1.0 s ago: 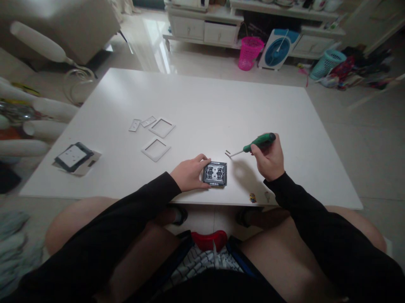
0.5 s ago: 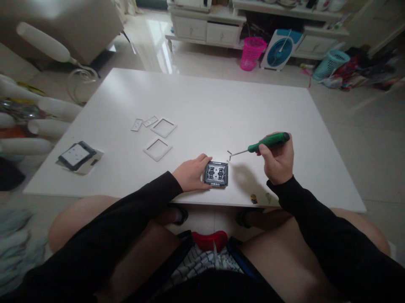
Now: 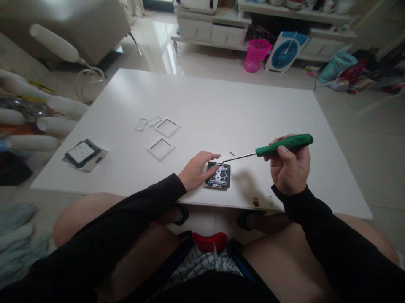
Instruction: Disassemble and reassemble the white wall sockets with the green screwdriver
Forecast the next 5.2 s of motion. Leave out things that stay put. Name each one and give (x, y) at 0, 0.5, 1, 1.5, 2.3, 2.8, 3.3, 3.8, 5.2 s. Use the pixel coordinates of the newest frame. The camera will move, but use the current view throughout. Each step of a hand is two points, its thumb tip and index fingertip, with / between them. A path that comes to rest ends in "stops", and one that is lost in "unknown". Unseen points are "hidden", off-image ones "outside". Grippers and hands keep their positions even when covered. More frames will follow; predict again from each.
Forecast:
green screwdriver: (273, 149) (270, 151) (268, 153) (275, 151) (275, 156) (275, 155) (269, 156) (269, 158) (265, 156)
small metal screw: (222, 162) (222, 165) (221, 168) (225, 164) (230, 169) (230, 168) (228, 164) (225, 164) hidden
left hand: (217, 166)/(221, 158) (220, 167)/(225, 168) (220, 169)/(222, 172) (221, 180)/(222, 156) (221, 187)/(226, 166) (224, 188)/(227, 168) (222, 185)/(228, 167) stops
right hand: (277, 147)/(283, 141) (273, 149)/(279, 143) (268, 151)/(276, 145) (274, 149)/(284, 144) (266, 155)/(280, 148) (264, 156)/(279, 149) (256, 159)/(270, 149) (252, 164)/(266, 147) (247, 164)/(261, 151)

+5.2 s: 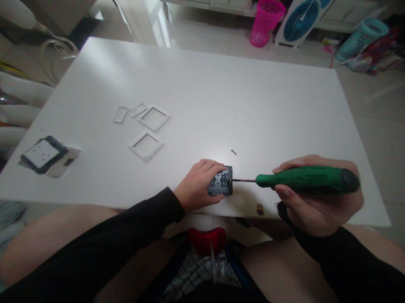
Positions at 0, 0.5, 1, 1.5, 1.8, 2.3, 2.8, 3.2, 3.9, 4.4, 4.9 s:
green screwdriver: (294, 179) (292, 180) (281, 181) (280, 184) (278, 183) (278, 182) (279, 180) (279, 180) (275, 180) (271, 183) (273, 175)
right hand: (263, 188)/(288, 169) (260, 191)/(288, 164) (252, 189)/(276, 161) (251, 193)/(269, 166) (250, 193)/(262, 168) (248, 193)/(266, 164) (248, 190)/(262, 169) (247, 191)/(261, 171) (246, 192)/(259, 175) (245, 192)/(254, 177) (264, 190)/(271, 154)

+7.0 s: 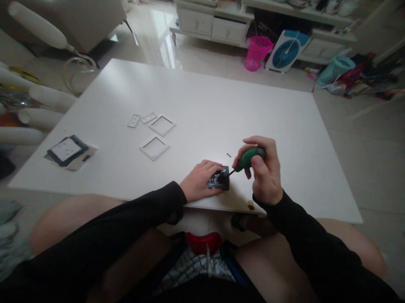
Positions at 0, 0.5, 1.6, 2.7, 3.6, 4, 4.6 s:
green screwdriver: (246, 161) (252, 168) (251, 168) (248, 164) (252, 170) (242, 169) (246, 170)
right hand: (247, 158)/(244, 143) (250, 157)/(253, 153) (236, 165)/(254, 152) (256, 164)/(246, 148) (242, 168)/(255, 160) (237, 173)/(235, 160) (248, 175)/(237, 160)

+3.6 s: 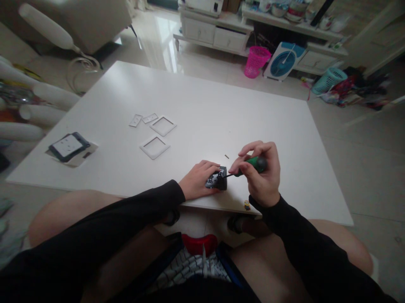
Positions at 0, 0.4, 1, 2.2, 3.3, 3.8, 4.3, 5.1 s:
green screwdriver: (248, 167) (239, 166) (242, 167) (242, 168) (241, 169) (249, 165) (243, 166) (265, 155)
right hand: (239, 165)/(251, 158) (234, 170)/(232, 158) (244, 171)/(235, 158) (244, 168)/(235, 154) (247, 176)/(239, 157) (243, 168)/(252, 155) (240, 174)/(243, 157) (268, 154)/(281, 144)

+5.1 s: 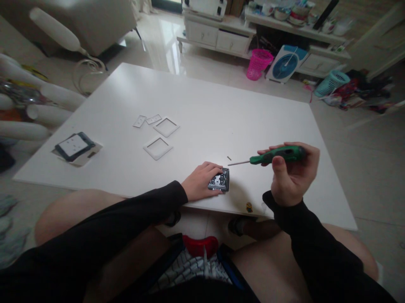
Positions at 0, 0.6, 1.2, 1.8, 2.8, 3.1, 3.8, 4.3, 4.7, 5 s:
green screwdriver: (270, 157) (253, 149) (261, 149) (271, 150) (271, 155) (267, 156) (262, 158) (274, 157) (279, 165) (271, 170)
small metal screw: (229, 157) (229, 157) (227, 156) (229, 155) (220, 161) (219, 166) (215, 165) (220, 164) (224, 169) (224, 172)
left hand: (222, 193)/(226, 175) (221, 193)/(226, 174) (211, 192)/(219, 169) (215, 189)/(220, 164) (218, 171)/(221, 160) (218, 168)/(220, 167) (216, 168)/(217, 169) (212, 190)/(217, 163) (212, 187)/(220, 167) (213, 187)/(220, 166)
right hand: (272, 157)/(285, 147) (253, 148)/(262, 142) (264, 148)/(275, 142) (277, 149)/(291, 141) (286, 151)/(294, 144) (283, 151)/(288, 145) (275, 153)/(285, 149) (288, 151)/(300, 148) (291, 164)/(304, 155) (276, 172)/(293, 160)

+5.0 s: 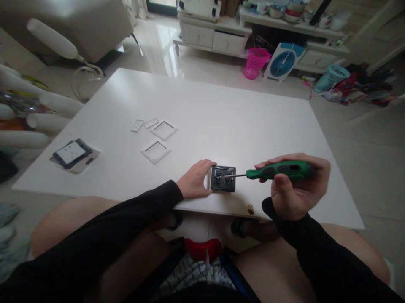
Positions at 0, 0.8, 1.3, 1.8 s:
green screwdriver: (270, 172) (255, 176) (243, 181) (233, 173)
right hand: (274, 174)/(292, 161) (251, 182)/(270, 167) (234, 189)/(248, 171) (224, 183)/(235, 165)

